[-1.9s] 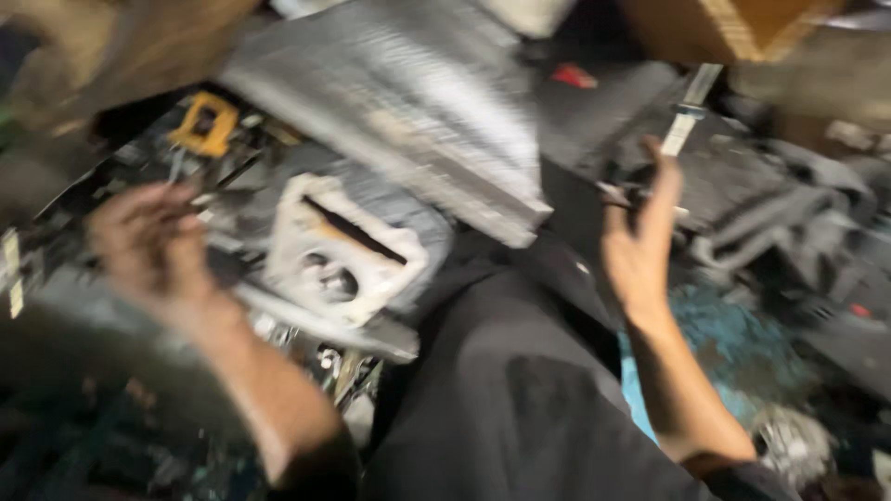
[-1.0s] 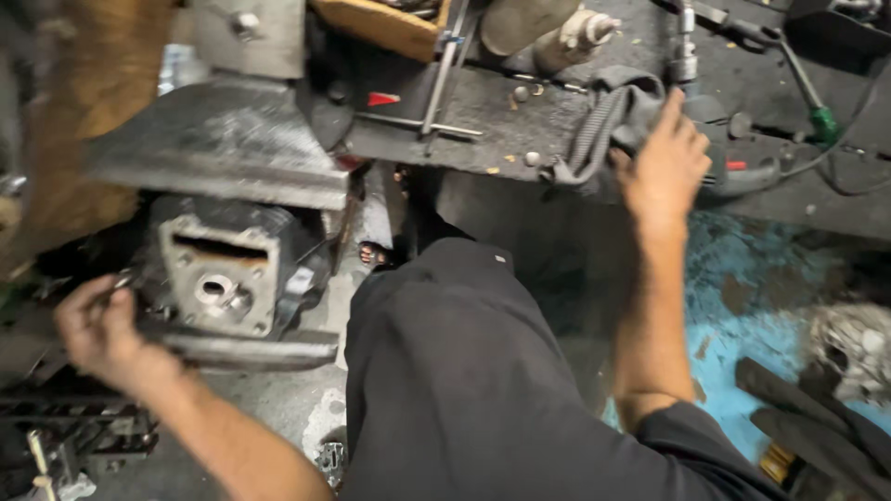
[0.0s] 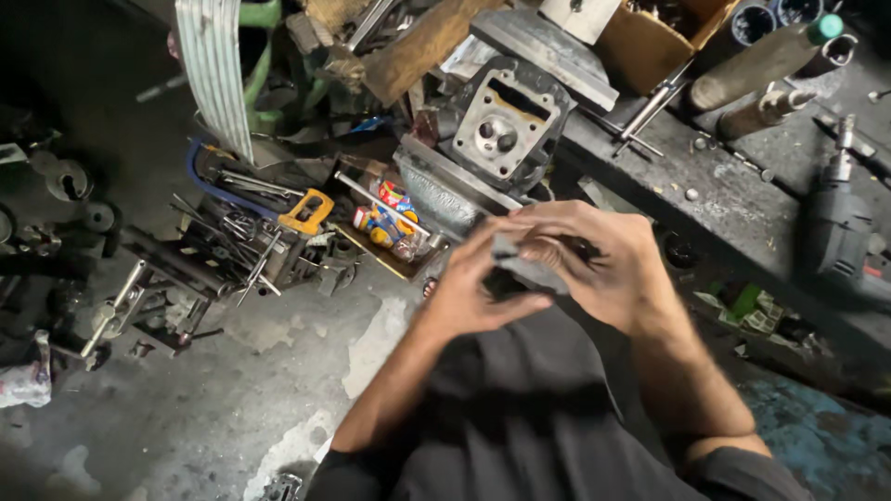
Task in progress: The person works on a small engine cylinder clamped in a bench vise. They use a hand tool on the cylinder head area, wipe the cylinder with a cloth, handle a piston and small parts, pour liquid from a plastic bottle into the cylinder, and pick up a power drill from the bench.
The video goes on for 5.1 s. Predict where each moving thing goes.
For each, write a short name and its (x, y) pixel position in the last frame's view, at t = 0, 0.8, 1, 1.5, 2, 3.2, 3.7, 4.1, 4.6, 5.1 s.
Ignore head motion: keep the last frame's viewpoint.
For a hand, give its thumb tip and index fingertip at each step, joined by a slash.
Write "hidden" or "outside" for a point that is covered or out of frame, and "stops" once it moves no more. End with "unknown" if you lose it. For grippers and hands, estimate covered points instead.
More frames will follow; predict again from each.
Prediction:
grey cloth rag: (529, 264) (562, 263) (570, 257) (610, 235) (578, 261) (565, 241) (583, 218) (584, 204) (562, 212) (560, 157)
left hand: (537, 297)/(525, 236) (557, 274)/(521, 269) (560, 269)/(530, 267) (551, 324)/(555, 248) (562, 297)/(565, 249) (526, 315)/(525, 284) (532, 297)/(535, 277) (528, 293)/(531, 280) (539, 295)/(545, 277) (538, 298)/(548, 272)
right hand: (531, 246)/(522, 207) (551, 296)/(560, 266) (544, 292)/(539, 283) (658, 260)/(621, 183) (525, 149)/(486, 125) (583, 118)/(553, 101) (587, 101)/(545, 65) (607, 140)/(585, 112) (586, 143)/(538, 96) (563, 94)/(584, 46)

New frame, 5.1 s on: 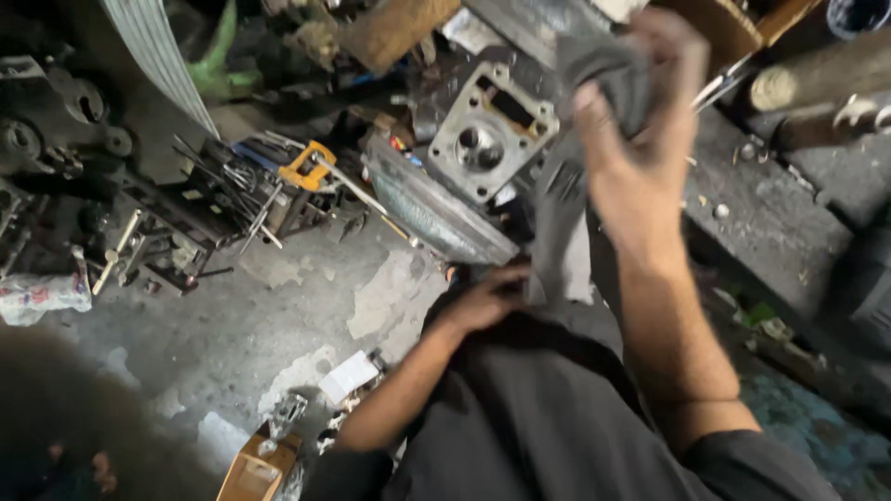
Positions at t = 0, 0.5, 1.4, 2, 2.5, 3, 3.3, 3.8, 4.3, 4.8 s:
grey cloth rag: (574, 160) (541, 264) (509, 278) (522, 265) (557, 267) (743, 255) (759, 260) (858, 266) (855, 254) (702, 390)
steel tool shaft with blue ring: (721, 84) (721, 84) (721, 84) (721, 84) (721, 84) (721, 84) (721, 84) (695, 75) (708, 192) (658, 362)
left hand: (531, 300)/(547, 273) (534, 300)/(546, 280) (508, 322)/(514, 314) (524, 295)/(533, 289) (534, 241)/(563, 233) (713, 277)/(725, 273) (704, 237)/(694, 232) (663, 103)/(634, 93) (667, 222)/(640, 199) (621, 315)/(618, 318)
right hand: (574, 105)/(608, 49) (495, 206)/(443, 160) (455, 131)/(463, 74) (477, 160)/(507, 108) (563, 322)/(558, 302) (719, 291)/(724, 264) (778, 257)/(796, 236) (864, 267)/(888, 234) (847, 237)/outside (775, 344)/(700, 372)

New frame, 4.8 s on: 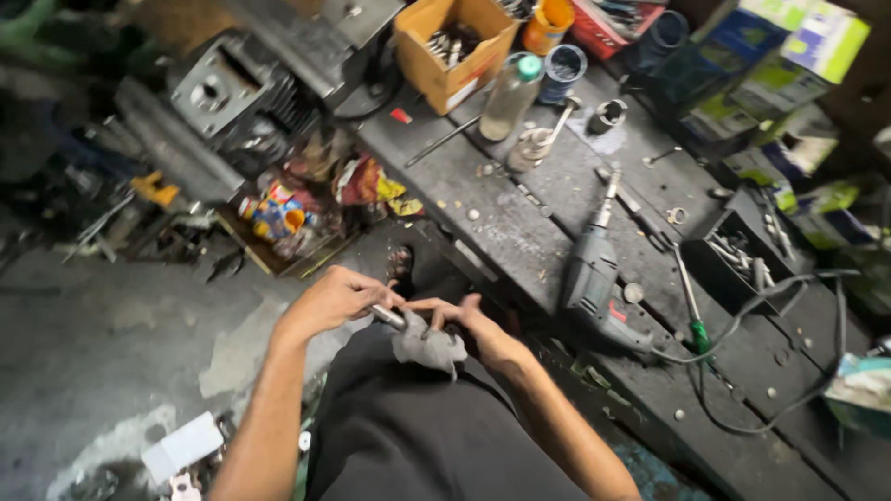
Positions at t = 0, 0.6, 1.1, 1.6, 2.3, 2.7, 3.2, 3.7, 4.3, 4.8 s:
grey cloth rag: (429, 347) (415, 302) (412, 281) (380, 321) (364, 310) (386, 336) (404, 318) (538, 247) (556, 233) (556, 233)
steel tool shaft with blue ring: (390, 317) (360, 308) (305, 293) (282, 309) (366, 301) (388, 305) (394, 296) (377, 319) (381, 326) (665, 282)
thin steel crossbar: hidden hidden hidden hidden (382, 275) (370, 321) (387, 255) (337, 268) (386, 224) (591, 304)
left hand: (388, 293)/(393, 303) (359, 299)/(354, 309) (277, 294)/(272, 307) (290, 319)/(273, 304) (327, 296)/(362, 261) (383, 290)/(393, 282) (388, 279)/(381, 290) (343, 280)/(347, 306) (373, 240)/(367, 247) (455, 289)/(464, 263)
right hand: (474, 295)/(438, 337) (390, 322)/(384, 290) (410, 277)/(392, 251) (331, 339)/(329, 318) (380, 316)/(381, 315) (379, 323)/(375, 304) (405, 312)/(407, 282) (557, 238)/(632, 233) (387, 347)/(386, 326) (628, 272)/(627, 268)

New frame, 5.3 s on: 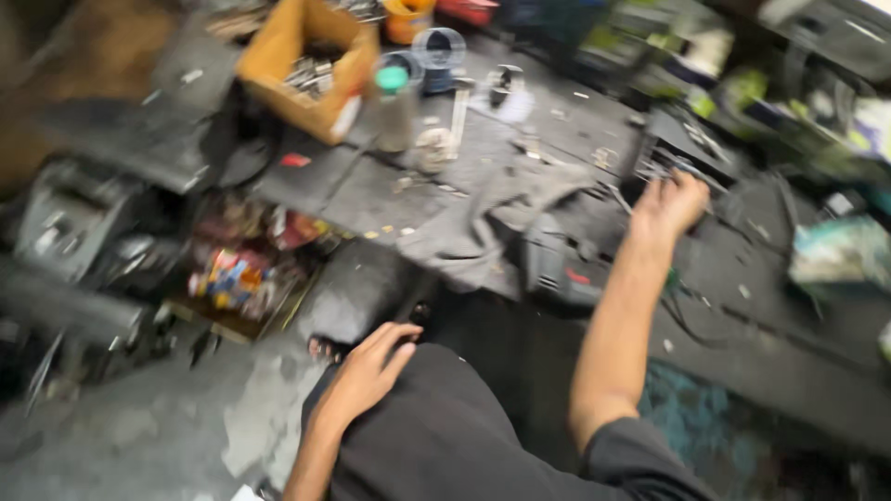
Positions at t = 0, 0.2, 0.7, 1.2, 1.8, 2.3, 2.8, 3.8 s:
left hand: (409, 349)/(413, 334) (400, 345)/(403, 330) (229, 340)/(182, 334) (40, 373)/outside (69, 326)/(17, 321) (201, 272)/(186, 262) (274, 256)/(265, 243) (251, 346)/(255, 332)
right hand: (679, 162)/(694, 166) (560, 186)/(576, 170) (284, 455)/(278, 450) outside/(2, 497) (70, 488)/(43, 462) (176, 377)/(157, 364) (219, 399)/(191, 382) (568, 93)/(573, 86)

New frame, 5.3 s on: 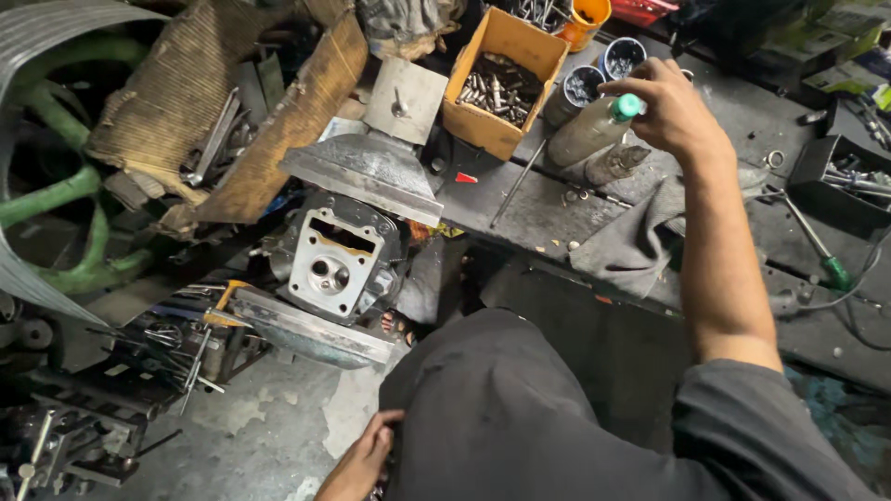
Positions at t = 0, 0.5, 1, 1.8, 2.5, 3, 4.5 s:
engine valve: hidden (285, 452) (261, 433) (384, 338) (405, 353) (411, 331) (478, 330)
left hand: (387, 432)/(400, 421) (238, 443)/(303, 447) (232, 430)/(266, 419) (369, 351)/(363, 356) (422, 320)/(422, 330) (424, 304)/(409, 321) (479, 317)/(454, 317)
right hand: (634, 120)/(604, 92) (620, 118)/(592, 99) (616, 124)/(589, 102) (577, 272)/(460, 219) (485, 342)/(456, 243) (452, 329)/(455, 263) (567, 332)/(513, 258)

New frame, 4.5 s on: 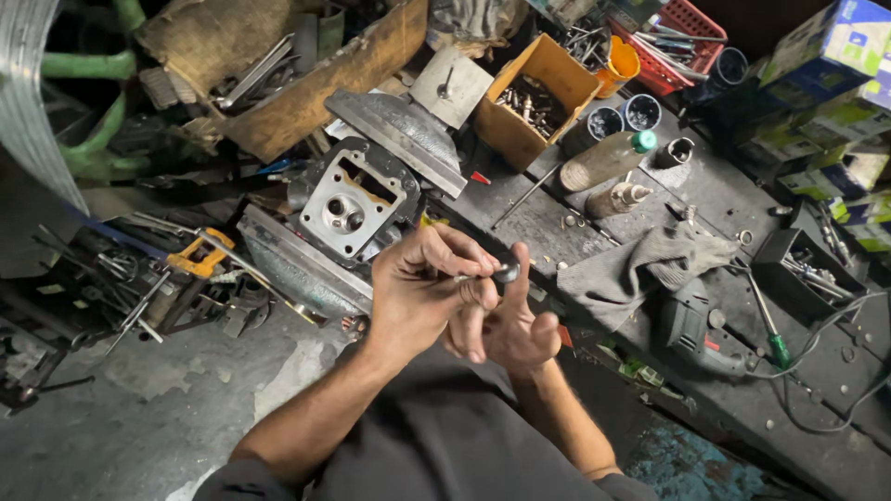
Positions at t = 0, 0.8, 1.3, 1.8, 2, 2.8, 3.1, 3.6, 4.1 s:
engine valve: (501, 271) (392, 274) (357, 205) (351, 214) (346, 217) hidden hidden hidden hidden
long thin dark rod: (525, 198) (525, 198) (525, 198) (525, 198) (525, 198) (532, 201) (423, 259) hidden hidden
left hand: (489, 280)/(466, 274) (388, 343)/(383, 350) (310, 339)/(294, 342) (294, 322)/(276, 322) (315, 298)/(301, 298) (356, 249)/(350, 230) (358, 249)/(344, 223) (355, 266)/(349, 246) (353, 267)/(350, 250)
right hand: (559, 321)/(523, 245) (408, 255)/(437, 242) (365, 207)/(359, 185) (381, 219)/(350, 202) (393, 235)/(345, 208) (511, 231)/(511, 218) (433, 274)/(433, 261) (394, 281)/(384, 263) (390, 288)/(381, 266)

